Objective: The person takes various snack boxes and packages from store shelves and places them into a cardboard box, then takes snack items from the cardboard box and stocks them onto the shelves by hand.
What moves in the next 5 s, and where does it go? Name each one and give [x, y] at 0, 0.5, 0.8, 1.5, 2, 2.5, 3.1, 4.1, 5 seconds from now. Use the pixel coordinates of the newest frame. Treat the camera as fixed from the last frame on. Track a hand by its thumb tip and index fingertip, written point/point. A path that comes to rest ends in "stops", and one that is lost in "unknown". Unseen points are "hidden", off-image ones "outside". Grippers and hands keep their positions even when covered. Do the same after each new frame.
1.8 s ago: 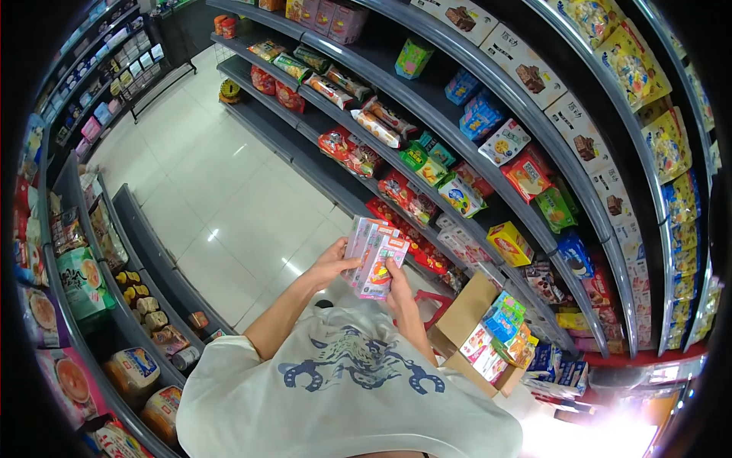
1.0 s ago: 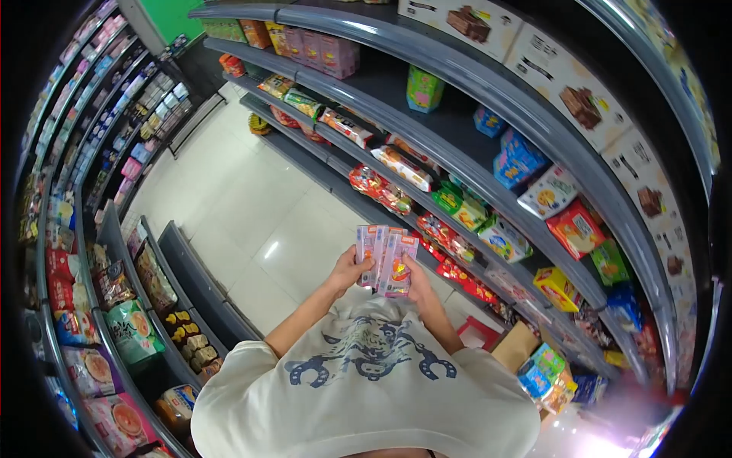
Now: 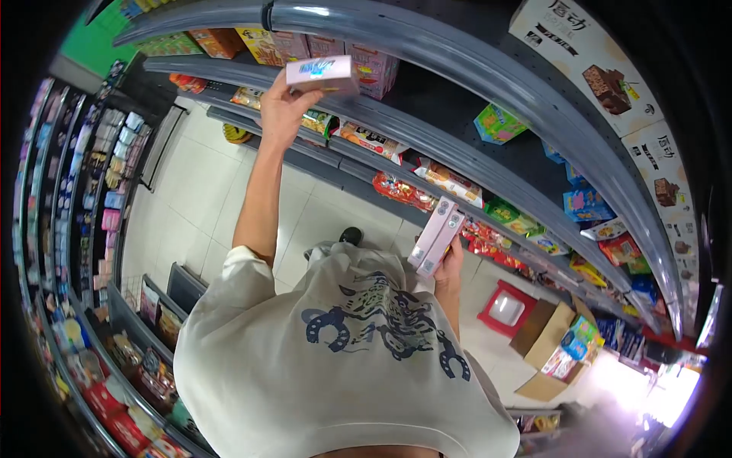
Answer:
pink snack box: [321, 77] [350, 67] [354, 76] stops
pink snack box: [431, 232] [422, 250] [418, 240] [408, 235] [375, 177] [288, 71] [306, 61] [316, 62] [315, 62]
pink snack box: [443, 243] [427, 262] [426, 252] [416, 247] [380, 205] [390, 205] [396, 215] [389, 211] [383, 215]
left hand: [320, 95]/[315, 74] [343, 77]/[339, 64] [346, 84]/[341, 71] [340, 84]/[334, 71] [364, 186]/[369, 165] [281, 86]/[277, 66] [297, 65]/[292, 51] [303, 76]/[298, 62] [299, 83]/[294, 65]
right hand: [455, 234]/[439, 224] [442, 261]/[430, 243] [443, 250]/[432, 234] [431, 243]/[421, 230] [385, 200]/[390, 192] [400, 203]/[401, 195] [404, 215]/[406, 209] [399, 212]/[400, 205] [393, 215]/[395, 206]

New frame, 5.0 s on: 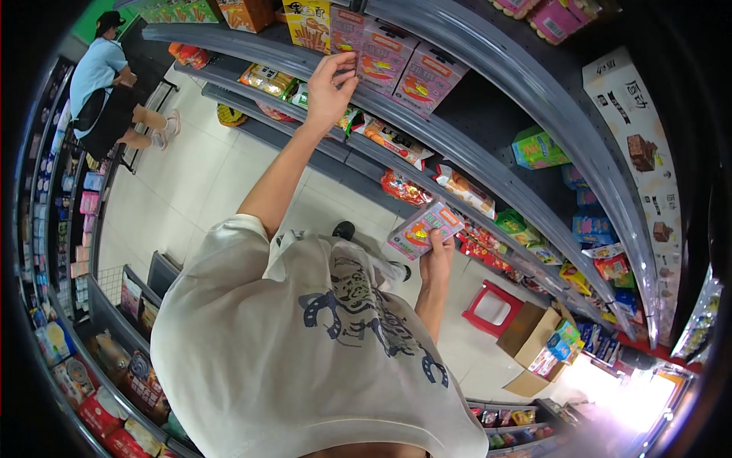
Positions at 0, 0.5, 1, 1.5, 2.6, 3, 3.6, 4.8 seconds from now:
pink snack box: [427, 230] [404, 172] [301, 47] [331, 36] [337, 42] stops
left hand: [354, 77]/[353, 55] [381, 181]/[386, 143] [294, 59]/[283, 38] [315, 40]/[309, 22] [317, 66]/[316, 40] [326, 117]/[325, 101] [409, 323]/[412, 314] [471, 347]/[470, 342]
right hand: [435, 230]/[435, 219] [395, 183]/[414, 163] [399, 205]/[409, 188] [420, 219]/[425, 209] [413, 225]/[415, 217] [428, 267]/[430, 258] [448, 412]/[449, 404] [423, 405]/[418, 401]

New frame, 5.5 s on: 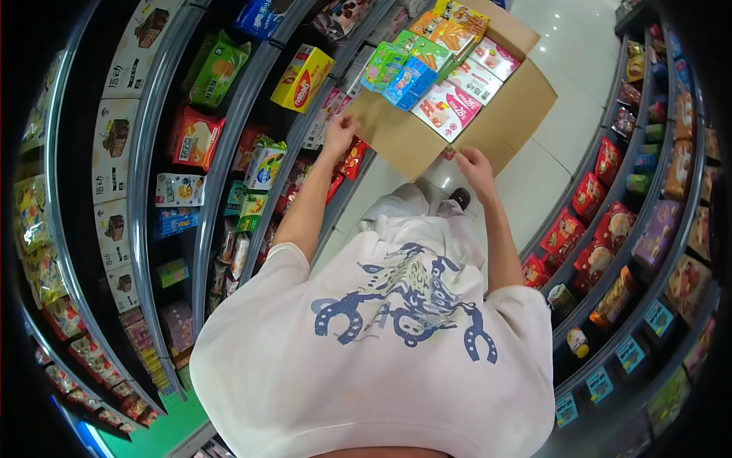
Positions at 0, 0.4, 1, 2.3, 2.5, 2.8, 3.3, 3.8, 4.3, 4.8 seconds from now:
green hexagonal snack box: [383, 66] [388, 61] [396, 64] [411, 235] [370, 276] [362, 353] [315, 339] [187, 292] [174, 266] [175, 269]
blue hexagonal snack box: [409, 84] [410, 83] [411, 82] [526, 260] [514, 264] [424, 259] [306, 276] [230, 233] [222, 240] [209, 248]
left hand: [359, 126]/[355, 119] [382, 70]/[364, 47] [386, 74]/[373, 45] [415, 252]/[403, 216] [371, 291]/[351, 268] [359, 357]/[340, 352] [313, 347]/[296, 348] [193, 303]/[174, 309] [176, 275]/[159, 281] [178, 275]/[162, 284]
right hand: [458, 157]/[461, 150] [413, 89]/[438, 85] [390, 77]/[426, 76] [508, 246]/[513, 240] [492, 265]/[498, 258] [411, 273]/[418, 258] [302, 300]/[294, 281] [225, 263]/[217, 240] [213, 265]/[209, 246] [202, 274]/[196, 255]

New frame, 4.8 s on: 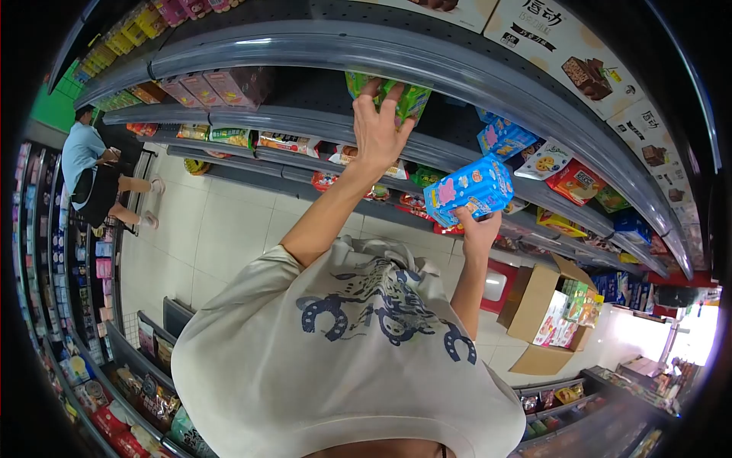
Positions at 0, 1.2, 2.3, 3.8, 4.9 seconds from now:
blue hexagonal snack box: [469, 192] [471, 128] [464, 131] stops
left hand: [411, 121]/[398, 85] [477, 140]/[486, 109] [281, 327]/[277, 322] [437, 370]/[435, 362] [579, 288]/[575, 283]
right hand: [456, 206]/[478, 188] [460, 234]/[472, 219] [401, 353]/[410, 343] [461, 433]/[468, 428] [573, 328]/[566, 328]

